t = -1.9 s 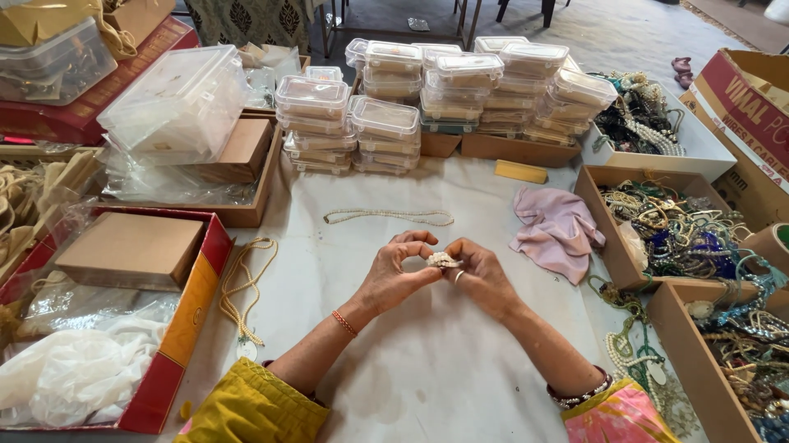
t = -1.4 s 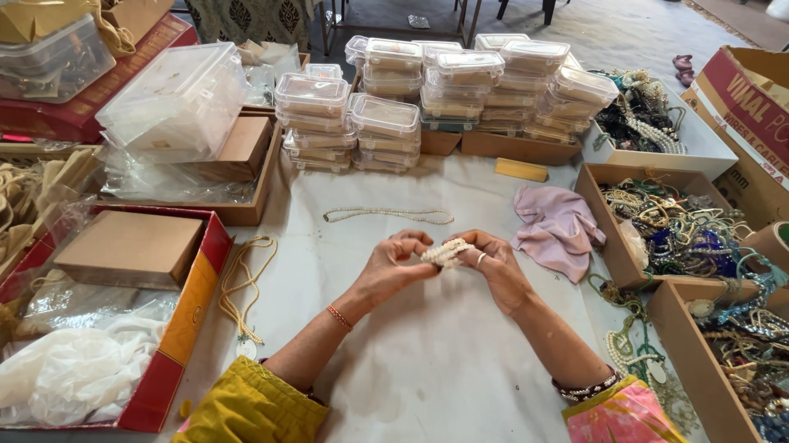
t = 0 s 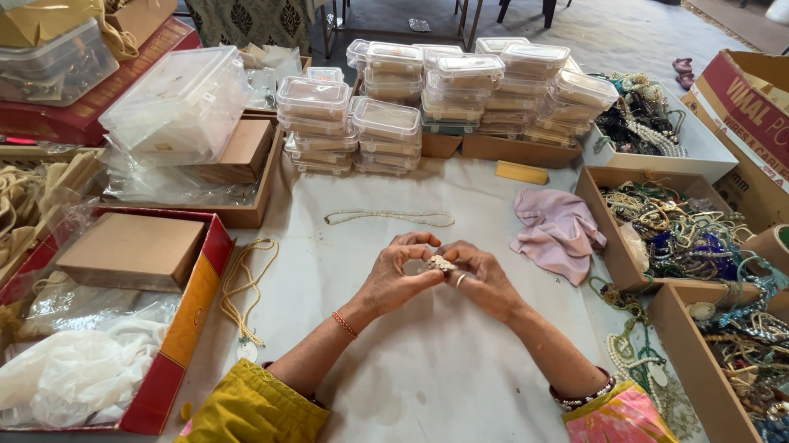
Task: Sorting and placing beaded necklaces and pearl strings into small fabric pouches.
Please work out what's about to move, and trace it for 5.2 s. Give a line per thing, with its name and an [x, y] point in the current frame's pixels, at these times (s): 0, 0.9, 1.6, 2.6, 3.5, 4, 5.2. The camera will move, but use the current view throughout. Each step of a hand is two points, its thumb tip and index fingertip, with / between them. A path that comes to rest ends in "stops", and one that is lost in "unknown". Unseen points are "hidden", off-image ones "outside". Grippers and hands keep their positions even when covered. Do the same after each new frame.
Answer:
white pearl string with larger beads: [441, 263] [438, 260] [438, 268] [438, 280] [429, 279] stops
thin cream pearl necklace: [388, 217] [388, 217] [388, 217] [388, 217] [394, 217] [420, 240] [429, 259]
left hand: [441, 279]/[438, 271] [436, 271]/[433, 266] [425, 277]/[415, 276] [416, 276]/[426, 274] [337, 231]/[336, 227] [432, 266]/[439, 267] [393, 216]/[406, 212]
right hand: [449, 278]/[440, 269] [444, 271]/[438, 267] [449, 268]/[441, 260] [460, 270]/[444, 267] [462, 265]/[448, 262] [449, 277]/[440, 253] [461, 262]/[456, 254]

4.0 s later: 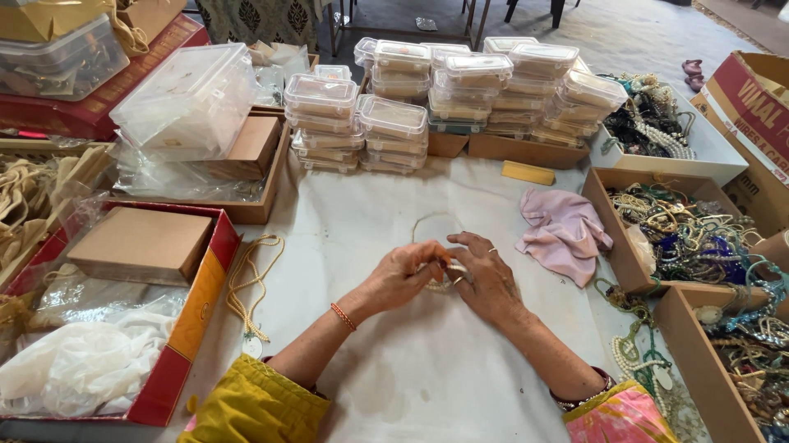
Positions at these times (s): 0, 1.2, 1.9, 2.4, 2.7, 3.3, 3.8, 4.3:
thin cream pearl necklace: [428, 240] [437, 259] [475, 257] [427, 235] [454, 265] [434, 234] [430, 227] [442, 257]
left hand: [439, 266]/[446, 267] [401, 215]/[413, 212] [453, 269]/[469, 263] [411, 229]/[413, 198] [449, 255]/[459, 261] [421, 228]/[434, 218] [433, 245]/[434, 213] [447, 271]/[445, 261]
right hand: [456, 277]/[447, 253] [468, 263]/[463, 254] [497, 228]/[491, 238] [445, 269]/[446, 269] [455, 260]/[458, 256] [452, 266]/[450, 260] [470, 273]/[444, 247] [450, 259]/[455, 227]

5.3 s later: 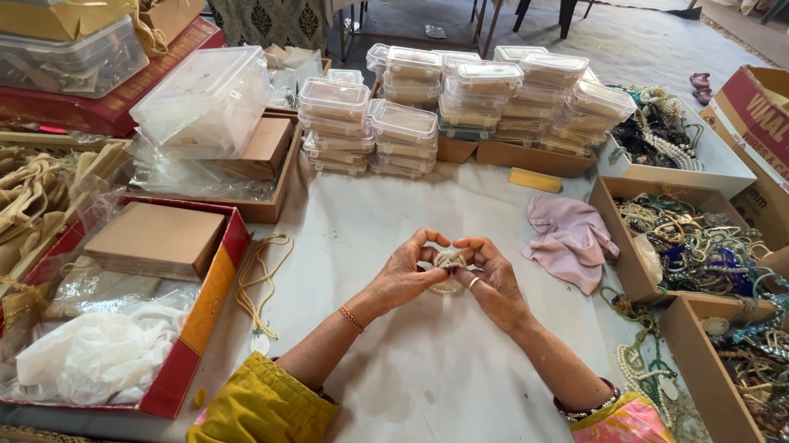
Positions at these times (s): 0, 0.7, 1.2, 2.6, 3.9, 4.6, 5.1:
thin cream pearl necklace: [449, 260] [409, 235] hidden [396, 250] [396, 252] [397, 256] [401, 260]
left hand: [444, 272]/[447, 245] [416, 242]/[407, 216] [392, 250]/[402, 230] [385, 243]/[385, 243] [386, 251]/[386, 250] [383, 249]/[386, 253] [386, 253]/[391, 254]

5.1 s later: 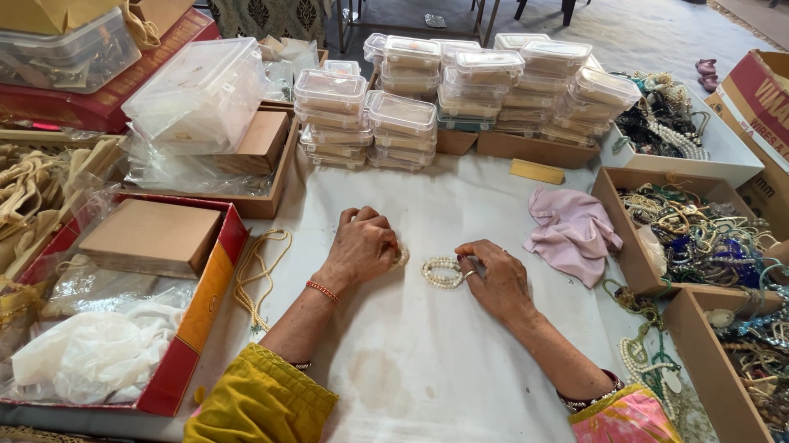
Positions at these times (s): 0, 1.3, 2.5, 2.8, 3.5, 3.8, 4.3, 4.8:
left hand: [385, 247]/[390, 249] [389, 257]/[385, 256] [420, 281]/[425, 275] [418, 283]/[427, 273] [418, 288]/[427, 276] [420, 291]/[426, 277] [424, 288]/[429, 276] [422, 283]/[427, 272]
right hand: [465, 261]/[460, 254] [465, 263]/[460, 254] [472, 276]/[454, 268] [476, 269]/[460, 261] [475, 264]/[466, 258] stops

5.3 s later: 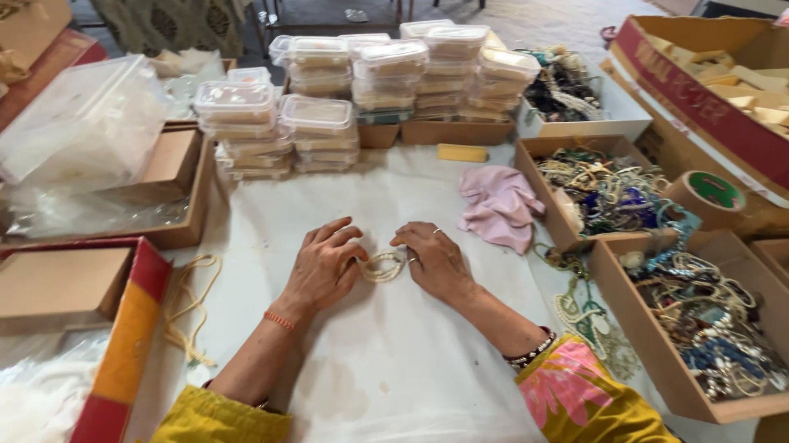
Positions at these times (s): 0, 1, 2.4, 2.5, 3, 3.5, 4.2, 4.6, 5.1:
small beige drawstring pouch: hidden hidden hidden hidden outside outside [377, 237] [326, 229] [273, 219]
left hand: [352, 264]/[361, 260] [361, 258]/[358, 247] outside outside outside outside [374, 250]/[383, 223] [320, 232]/[299, 214] [337, 244]/[341, 229]
right hand: [415, 254]/[396, 242] [423, 241]/[415, 224] [425, 241]/[418, 230] [425, 240]/[419, 230] [425, 241]/[419, 229] [427, 240]/[423, 230] [420, 241]/[415, 233] [416, 242]/[410, 232] [384, 265]/[376, 236]

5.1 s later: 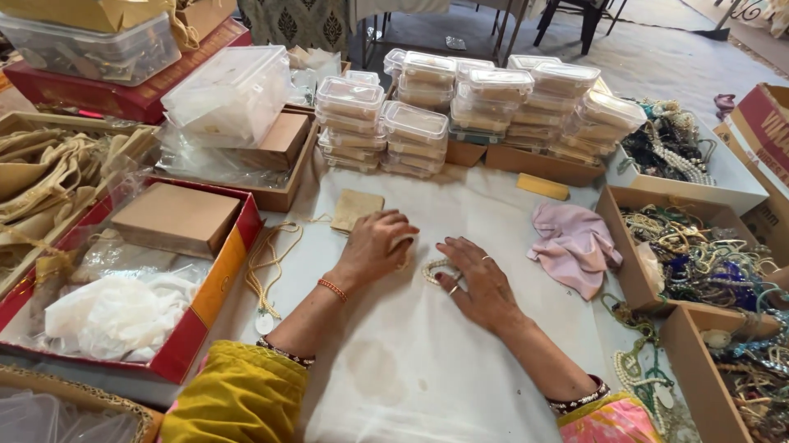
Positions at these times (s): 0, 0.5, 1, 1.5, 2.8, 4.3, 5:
thin cream pearl necklace: [396, 260] [396, 260] [396, 260] [396, 260] [432, 278] [443, 272] hidden
small beige drawstring pouch: [356, 209] [362, 215] [365, 223] [366, 222] [361, 223] [388, 244] [416, 248]
left hand: [406, 245]/[413, 232] [357, 233]/[362, 224] [356, 220]/[362, 209] [363, 224]/[366, 215] [430, 286]/[424, 282] [413, 256]/[411, 255] [412, 256]/[426, 246]
right hand: [446, 274]/[444, 246] [447, 277]/[447, 252] [446, 278]/[448, 256] [447, 282]/[448, 255] [453, 277]/[452, 251] [443, 283]/[459, 248] [447, 287]/[433, 263]

